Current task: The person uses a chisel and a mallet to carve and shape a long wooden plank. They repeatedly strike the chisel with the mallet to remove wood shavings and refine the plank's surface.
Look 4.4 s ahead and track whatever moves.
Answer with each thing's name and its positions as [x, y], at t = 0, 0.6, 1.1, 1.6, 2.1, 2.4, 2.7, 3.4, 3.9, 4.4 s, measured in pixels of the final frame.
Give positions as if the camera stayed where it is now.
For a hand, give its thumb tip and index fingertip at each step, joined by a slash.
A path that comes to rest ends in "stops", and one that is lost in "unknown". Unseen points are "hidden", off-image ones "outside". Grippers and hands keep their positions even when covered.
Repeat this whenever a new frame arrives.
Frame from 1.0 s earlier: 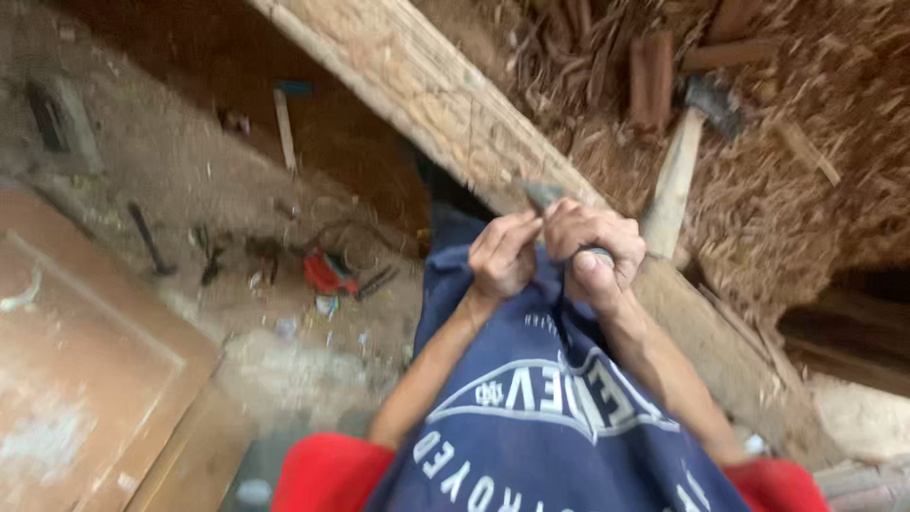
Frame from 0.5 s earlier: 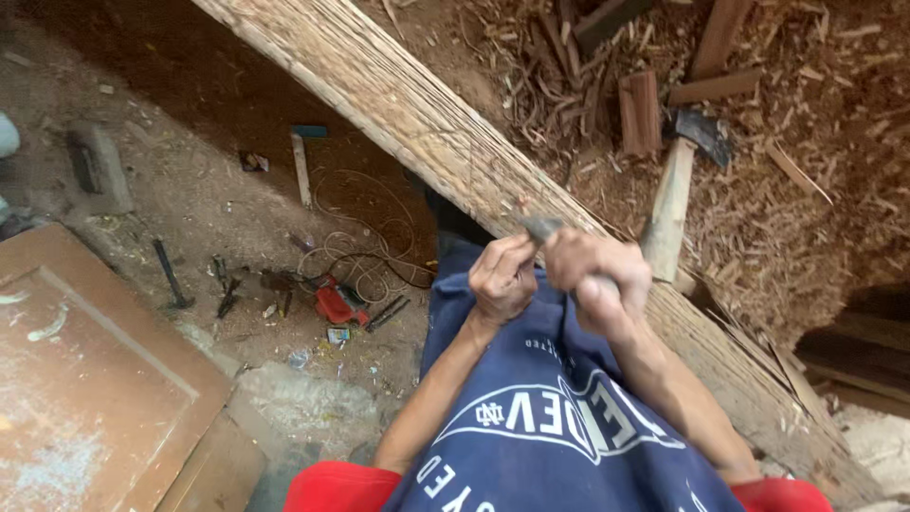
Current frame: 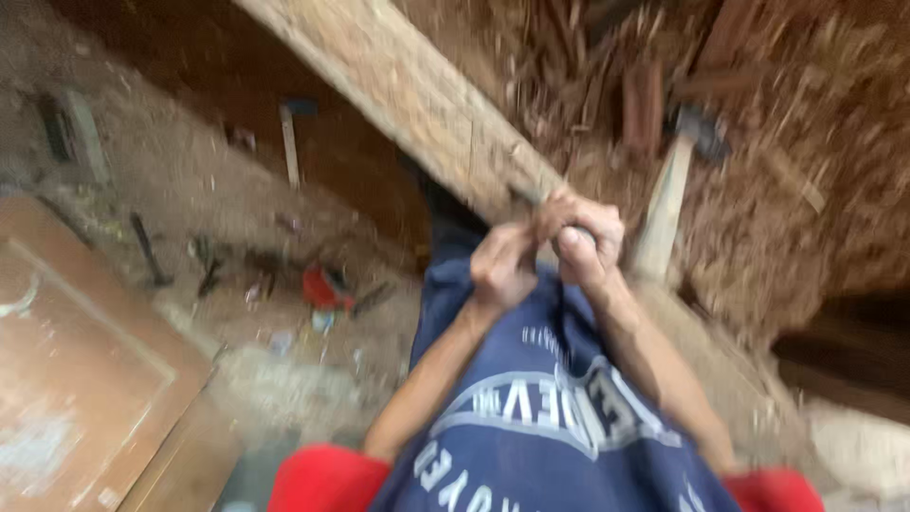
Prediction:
gray metal chisel: [552, 213] [580, 237] [565, 210] [583, 245] [578, 238] [579, 239] [574, 225] [578, 218] [567, 213] [583, 199]
small wooden peg: [528, 220] [535, 223] [535, 213] [536, 223] [533, 210] [541, 233] [540, 217] [542, 215] [537, 215] [534, 204]
right hand: [572, 227]/[555, 233] [598, 278]/[573, 280] [576, 234]/[557, 237] [606, 292]/[577, 288] [608, 279]/[580, 281] [600, 278]/[578, 276] [593, 250]/[572, 250] [603, 252]/[577, 255] [578, 243]/[561, 243] [606, 214]/[581, 218]

